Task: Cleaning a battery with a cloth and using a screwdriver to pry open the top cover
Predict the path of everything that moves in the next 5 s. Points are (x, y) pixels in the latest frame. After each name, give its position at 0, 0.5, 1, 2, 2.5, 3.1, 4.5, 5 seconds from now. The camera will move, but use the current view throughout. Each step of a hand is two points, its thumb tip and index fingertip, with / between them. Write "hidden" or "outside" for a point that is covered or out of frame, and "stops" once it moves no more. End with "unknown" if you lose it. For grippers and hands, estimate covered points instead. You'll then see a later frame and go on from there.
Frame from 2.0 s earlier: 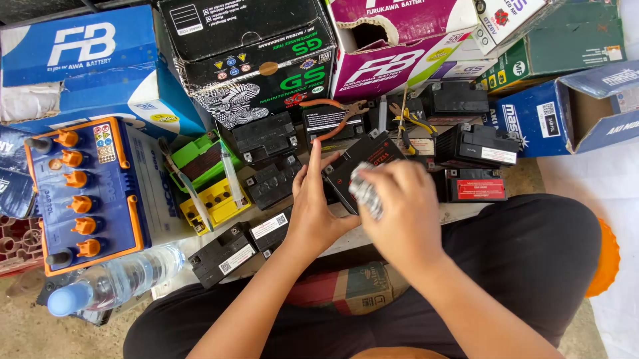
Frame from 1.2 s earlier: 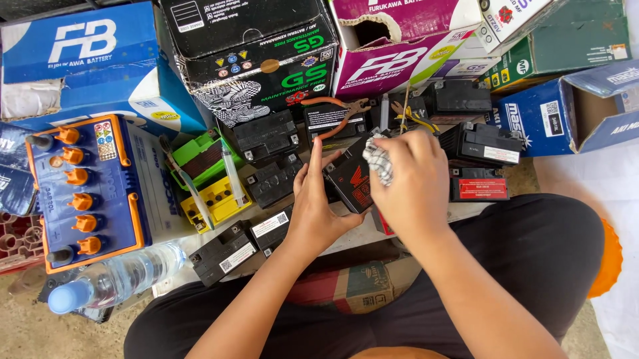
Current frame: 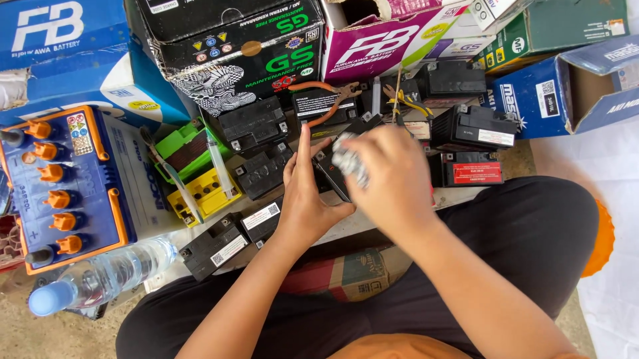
black motorcycle battery with red print and warning label: (344, 162) (345, 164) (347, 164) (361, 152) (362, 156) (359, 158) (340, 176) (335, 172)
black-and-white checkered cloth: (349, 161) (356, 153) (364, 150) (352, 182) (365, 194) (409, 214) (382, 248) (377, 244)
left hand: (351, 202)/(302, 127) (353, 201)/(300, 128) (356, 201)/(300, 127) (356, 202)/(301, 127) (353, 202)/(300, 128) (359, 203)/(296, 134) (355, 204)/(294, 139) (349, 206)/(280, 137)
right hand: (355, 167)/(346, 147) (360, 157)/(354, 138) (368, 156)/(361, 137) (355, 189)/(345, 167) (359, 201)/(354, 185) (386, 179)/(441, 119) (354, 185)/(364, 146) (322, 216)/(364, 151)

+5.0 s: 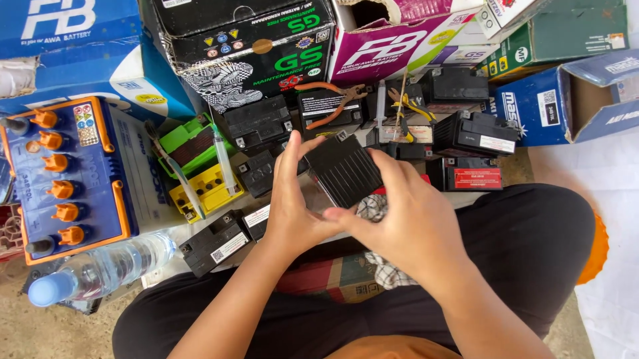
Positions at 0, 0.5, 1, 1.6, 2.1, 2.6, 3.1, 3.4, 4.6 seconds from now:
black motorcycle battery with red print and warning label: (344, 172) (351, 164) (352, 166) (358, 161) (362, 165) (352, 175) (350, 168) (350, 167) (377, 160)
black-and-white checkered cloth: (383, 244) (386, 233) (393, 221) (400, 222) (456, 230) (356, 146) (338, 145) (344, 139) (345, 144)
left hand: (357, 206)/(292, 135) (345, 206)/(296, 141) (353, 208)/(305, 137) (359, 199)/(312, 128) (357, 205)/(325, 142) (354, 208)/(312, 137) (357, 204)/(300, 130) (354, 204)/(300, 131) (357, 204)/(295, 128)
right hand: (330, 215)/(373, 152) (352, 189)/(378, 148) (376, 159)/(375, 156) (380, 150)/(376, 174) (475, 151)/(438, 168) (348, 169)/(346, 148) (334, 169)/(328, 156) (335, 158)/(332, 147) (316, 166)/(309, 157)

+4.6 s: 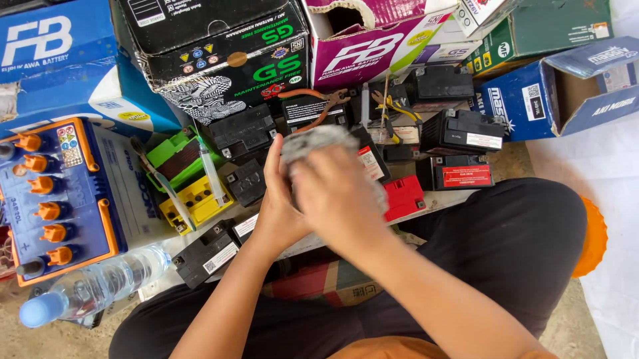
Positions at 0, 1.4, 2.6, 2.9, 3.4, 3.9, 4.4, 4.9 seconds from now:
black motorcycle battery with red print and warning label: (357, 165) (355, 163) (345, 169) (345, 169) (344, 169) (343, 170) (358, 190) (363, 176)
black-and-white checkered cloth: (319, 152) (321, 163) (502, 118) (516, 87) (453, 129) (466, 131) stops
left hand: (340, 209)/(274, 137) (330, 204)/(273, 141) (342, 209)/(288, 142) (341, 210)/(289, 142) (345, 210)/(289, 140) (343, 215)/(291, 138) (349, 234)/(346, 196) (339, 221)/(359, 210)
right hand: (294, 174)/(287, 165) (299, 189)/(289, 181) (516, 110)/(525, 98) (536, 76)/(542, 68) (456, 109)/(471, 92) (344, 171)/(352, 125) (365, 207)/(360, 115) (369, 219)/(353, 131)

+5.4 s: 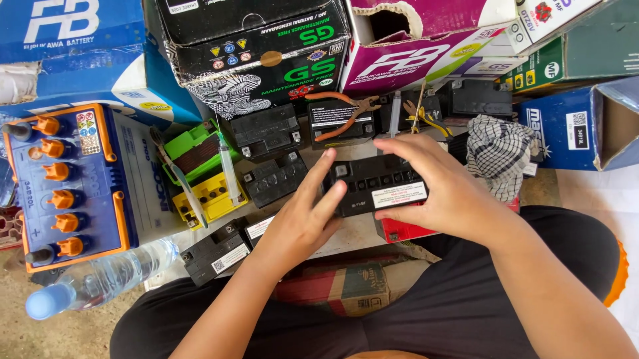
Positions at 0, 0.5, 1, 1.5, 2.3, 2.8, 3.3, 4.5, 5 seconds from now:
thin black battery cover strip: (344, 165) (344, 165) (344, 165) (344, 165) (360, 161) hidden hidden hidden hidden
left hand: (336, 209)/(344, 184) (355, 229)/(334, 153) (288, 175)/(296, 150) (331, 144)/(342, 149) (371, 137)/(353, 149) (379, 144)/(354, 154) (385, 151)/(349, 162) (352, 160)/(365, 159) (271, 164)/(270, 126)
right hand: (380, 219)/(375, 145) (378, 219)/(396, 134) (383, 217)/(382, 133) (383, 217)/(390, 136) (388, 217)/(402, 140) stops

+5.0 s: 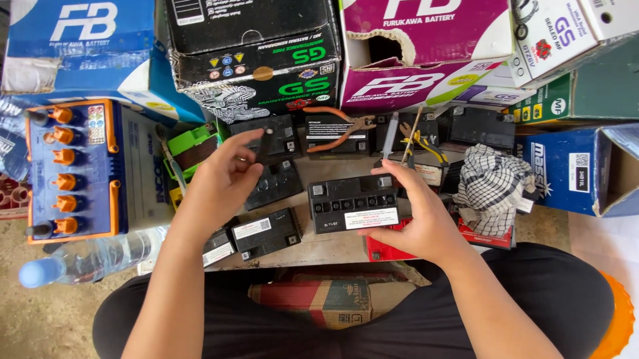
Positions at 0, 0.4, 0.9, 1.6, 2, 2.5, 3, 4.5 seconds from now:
screwdriver with black and orange handle: (410, 143) (410, 143) (410, 143) (410, 143) (404, 155) (418, 171) (449, 147) (467, 147)
left hand: (257, 172)/(261, 135) (260, 157)/(263, 136) (259, 154)/(266, 139) (304, 216)/(306, 185) (335, 236)/(311, 198) (329, 242)/(315, 213) (329, 244)/(312, 211) (346, 245)/(329, 183)
right hand: (364, 232)/(385, 161) (362, 232)/(385, 163) (381, 254)/(396, 161) (395, 209)/(410, 186) (379, 216)/(404, 185) (444, 206)/(442, 188) (486, 190)/(482, 166) (561, 116)/(545, 92)

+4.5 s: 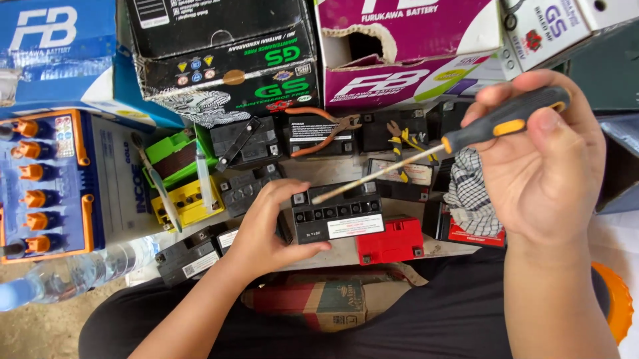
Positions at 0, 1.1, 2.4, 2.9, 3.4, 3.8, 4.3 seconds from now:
screwdriver with black and orange handle: (444, 147) (363, 190) (366, 188) (329, 210) (371, 158) (362, 186) (377, 155)
left hand: (326, 250)/(306, 187) (326, 249)/(308, 184) (319, 252)/(307, 184) (320, 249)/(306, 184) (320, 248)/(306, 184) (311, 245)/(290, 193) (313, 242)/(298, 219)
right hand: (538, 114)/(522, 87) (419, 171)/(451, 112) (415, 155)/(456, 120) (389, 193)/(436, 138) (404, 125)/(451, 60) (412, 157)/(474, 94) (408, 122)/(450, 66)

